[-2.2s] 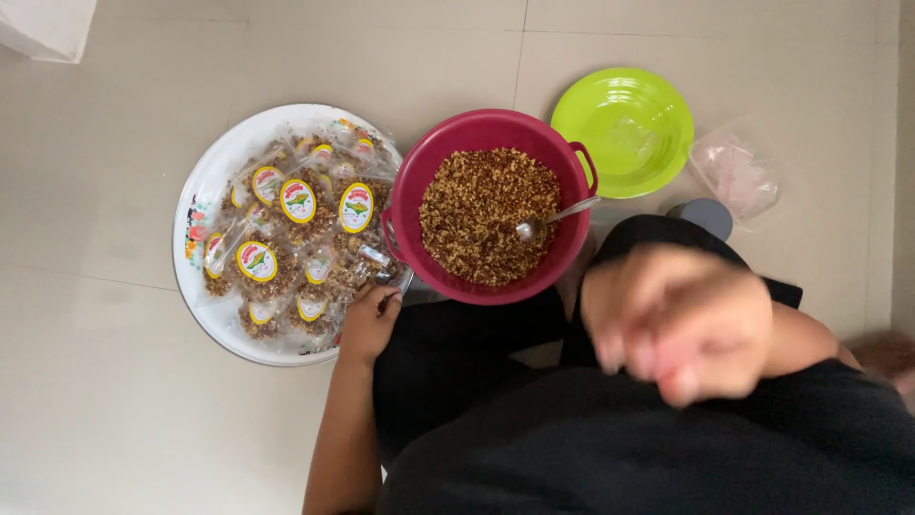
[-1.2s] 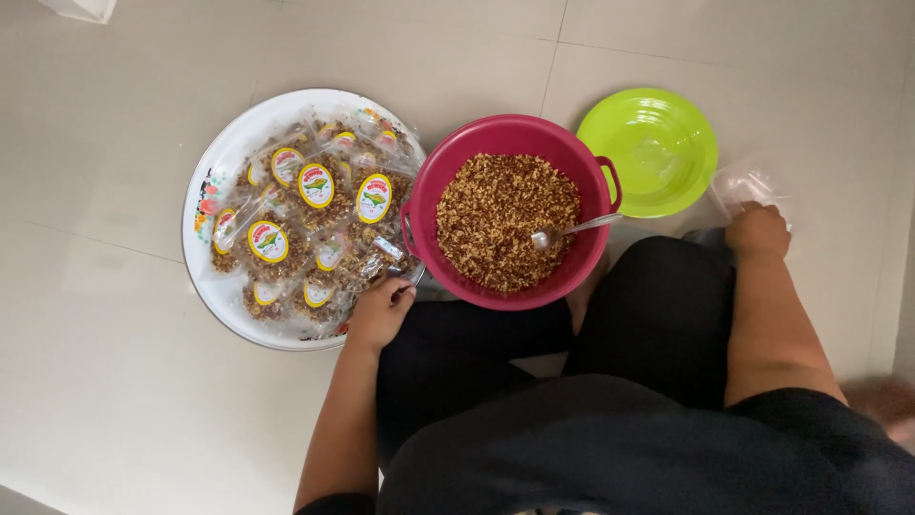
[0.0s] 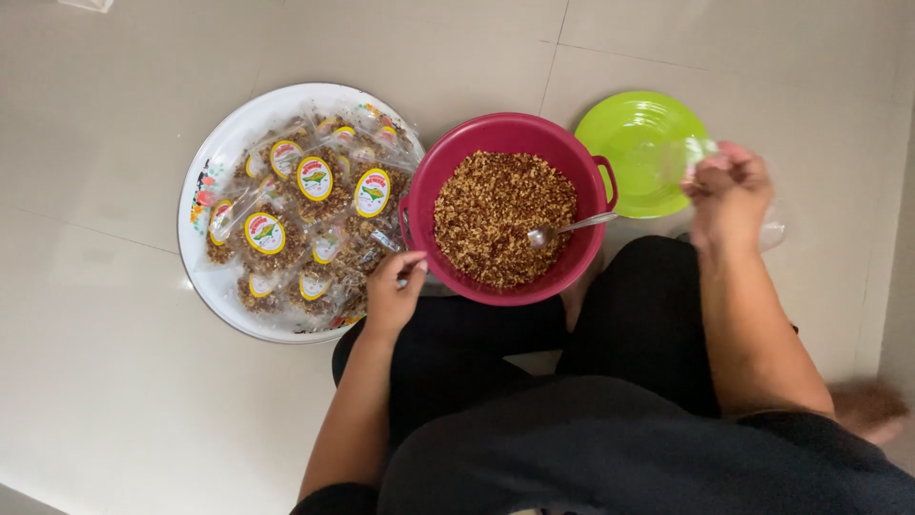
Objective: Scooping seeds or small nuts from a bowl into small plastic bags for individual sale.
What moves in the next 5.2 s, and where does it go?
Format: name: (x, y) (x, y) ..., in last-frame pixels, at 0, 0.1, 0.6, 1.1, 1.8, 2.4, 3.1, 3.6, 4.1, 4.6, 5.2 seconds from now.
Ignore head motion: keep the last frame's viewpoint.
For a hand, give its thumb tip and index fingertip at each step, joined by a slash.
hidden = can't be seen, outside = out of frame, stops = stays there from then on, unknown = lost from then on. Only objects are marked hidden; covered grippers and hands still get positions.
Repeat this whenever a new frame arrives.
small clear zip bag: (689, 157) (610, 177) (506, 253) (504, 252) (500, 252) (501, 247) (498, 252) (497, 252) (492, 256) (492, 255) (480, 260)
left hand: (426, 266)/(427, 255) (457, 257)/(458, 243) (486, 266)/(496, 257) (479, 255)/(493, 251) (490, 265)/(496, 255) (481, 267)/(488, 255) (484, 265)/(490, 255) (483, 265)/(488, 257) (483, 265)/(486, 263) (481, 267)/(485, 263) (488, 273)/(491, 268)
right hand: (701, 171)/(720, 155) (631, 187)/(642, 169) (523, 246)/(517, 238) (526, 245)/(523, 236) (519, 244)/(515, 235) (518, 241)/(515, 232) (516, 242)/(515, 231) (514, 244)/(512, 230) (506, 254)/(511, 231) (509, 251)/(504, 235) (488, 269)/(486, 254)

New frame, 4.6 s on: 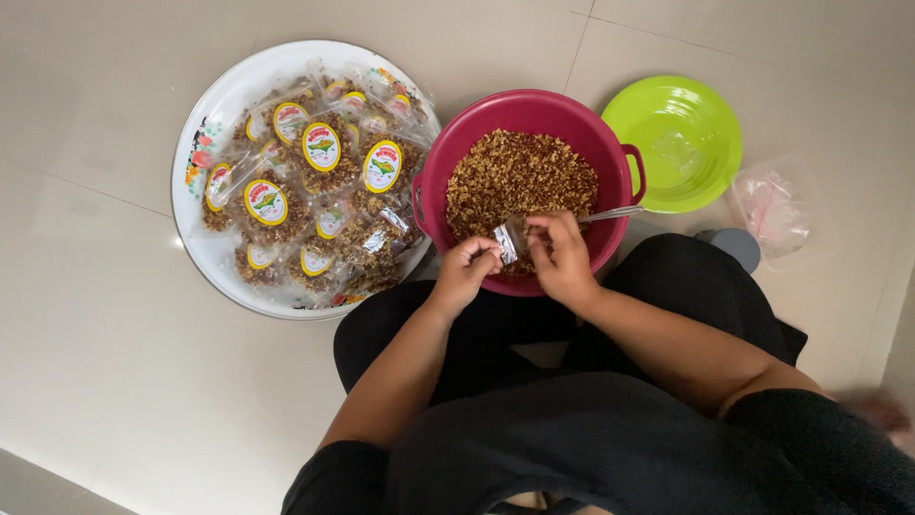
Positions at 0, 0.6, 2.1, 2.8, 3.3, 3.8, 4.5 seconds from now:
small clear zip bag: (510, 240) (497, 245) (520, 242) (505, 277) (504, 262) (482, 236) (479, 233)
metal spoon: (592, 216) (592, 216) (592, 216) (592, 216) (592, 216) (580, 220) (552, 241)
left hand: (498, 252)/(501, 248) (504, 258)/(507, 254) (505, 252)/(511, 240) (528, 293)/(524, 247) (522, 272)/(514, 239) (499, 245)/(486, 214) (499, 244)/(485, 212)
right hand: (530, 238)/(526, 221) (506, 255)/(505, 239) (534, 236)/(532, 232) (512, 294)/(529, 287) (515, 274)/(520, 265) (596, 219)/(595, 221) (553, 244)/(546, 240)

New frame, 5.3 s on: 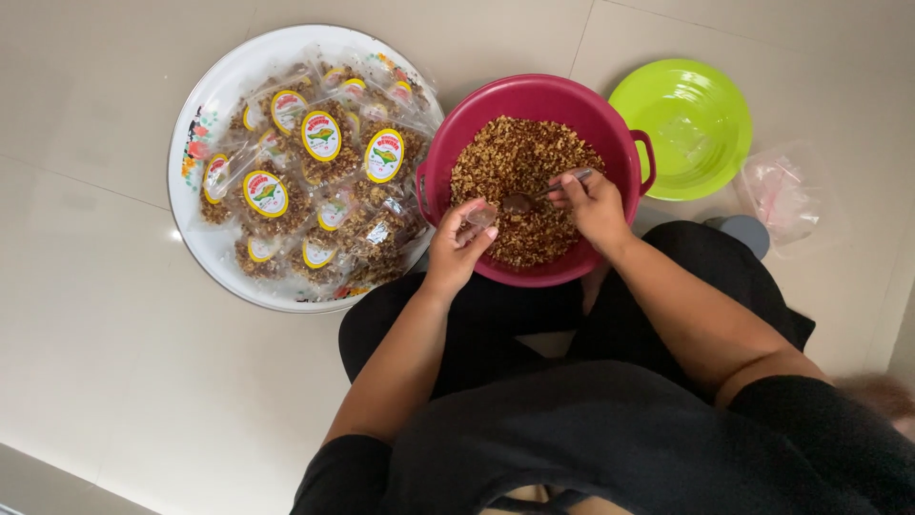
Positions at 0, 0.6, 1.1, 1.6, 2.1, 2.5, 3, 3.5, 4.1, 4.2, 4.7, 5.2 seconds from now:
metal spoon: (548, 192) (561, 193) (580, 186) (570, 196) (551, 213) (563, 169) (538, 194) (572, 167) (562, 183) (558, 186) (538, 207) (513, 231)
left hand: (498, 231)/(483, 201) (502, 234)/(487, 203) (508, 241)/(495, 208) (510, 243)/(496, 208) (509, 244)/(495, 209) (497, 231)/(481, 198) (481, 221)/(468, 195) (503, 236)/(486, 203) (506, 240)/(487, 205) stops
right hand: (566, 176)/(558, 183) (586, 171)/(578, 174) (625, 158)/(613, 162) (610, 170)/(596, 172) (579, 204)/(573, 198) (602, 156)/(587, 159) (552, 178)/(545, 182) (616, 138)/(605, 144) (605, 156)/(590, 158) (603, 158)/(587, 161) (558, 199)/(553, 194) (516, 229)/(507, 227)

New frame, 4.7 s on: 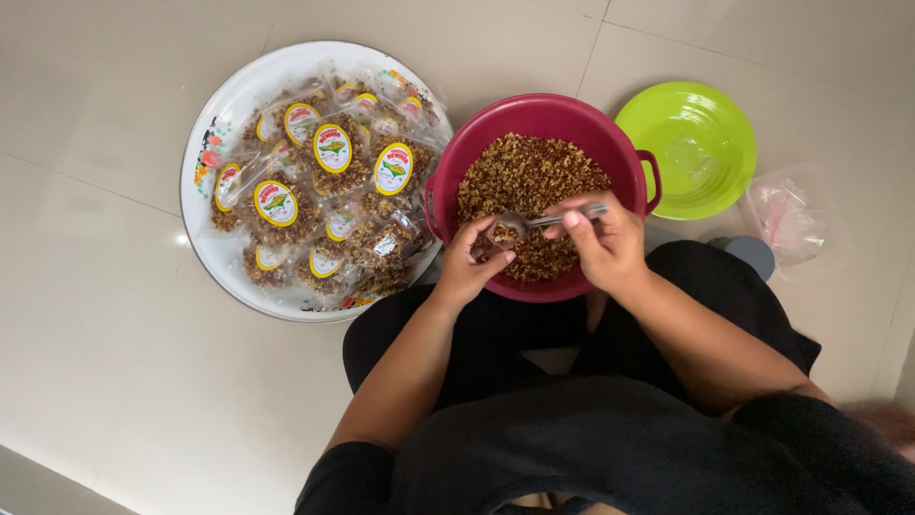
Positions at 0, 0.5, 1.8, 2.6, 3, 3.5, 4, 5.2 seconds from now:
small clear zip bag: (493, 243) (493, 245) (494, 246) (494, 248) (490, 244) (493, 236) (516, 255) (519, 263)
metal spoon: (548, 220) (520, 243) (547, 210) (554, 213) (548, 233) (567, 228) (559, 244) (559, 244)
left hand: (512, 254)/(495, 219) (511, 256)/(500, 218) (522, 260)/(499, 219) (517, 259)/(504, 226) (517, 254)/(495, 211) (501, 242)/(495, 219) (520, 255)/(515, 244) (518, 258)/(517, 254)
right hand: (567, 213)/(563, 208) (525, 241)/(516, 239) (556, 196)/(553, 201) (589, 190)/(583, 195) (575, 226)/(581, 216) (596, 232)/(588, 222) (527, 258)/(523, 243) (526, 258)/(526, 257)

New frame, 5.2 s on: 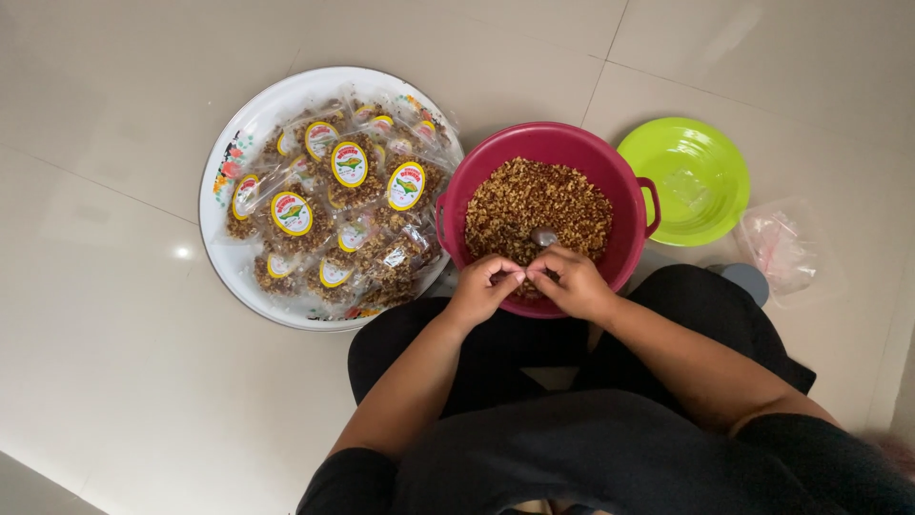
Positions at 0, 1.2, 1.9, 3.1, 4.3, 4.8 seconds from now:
left hand: (522, 275)/(522, 271) (506, 258)/(507, 254) (531, 274)/(527, 271) (520, 272)/(521, 265) (527, 279)/(526, 279) (520, 270)/(519, 257)
right hand: (530, 274)/(530, 273) (519, 289)/(523, 280) (520, 288)/(526, 291) (521, 275)/(524, 279) (526, 260)/(522, 270) (515, 288)/(520, 291)

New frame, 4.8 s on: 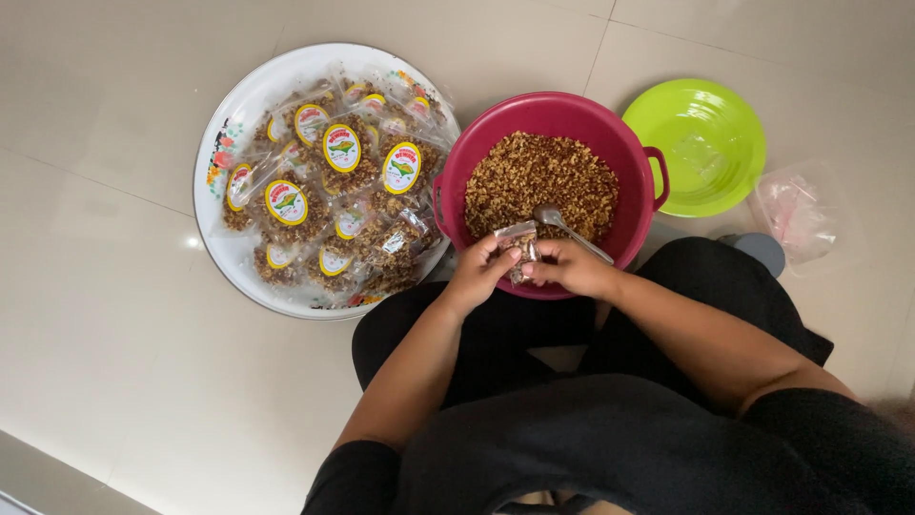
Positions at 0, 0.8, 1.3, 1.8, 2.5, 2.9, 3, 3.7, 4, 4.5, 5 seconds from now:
small clear zip bag: (519, 249) (529, 252) (443, 233) (385, 258) (394, 248) stops
left hand: (521, 250)/(520, 237) (533, 265)/(530, 245) (441, 254)/(432, 235) (370, 275)/(355, 253) (432, 247)/(427, 227) (530, 272)/(537, 263) (521, 267)/(528, 257) stops
right hand: (517, 269)/(522, 272) (534, 241)/(532, 256) (553, 251)/(552, 247) (532, 271)/(539, 267) (529, 272)/(530, 273) (534, 279)/(537, 277) (533, 280)/(534, 278) (535, 281)/(534, 276) (574, 214)/(567, 209) (808, 215)/(827, 207) (790, 211)/(818, 201)

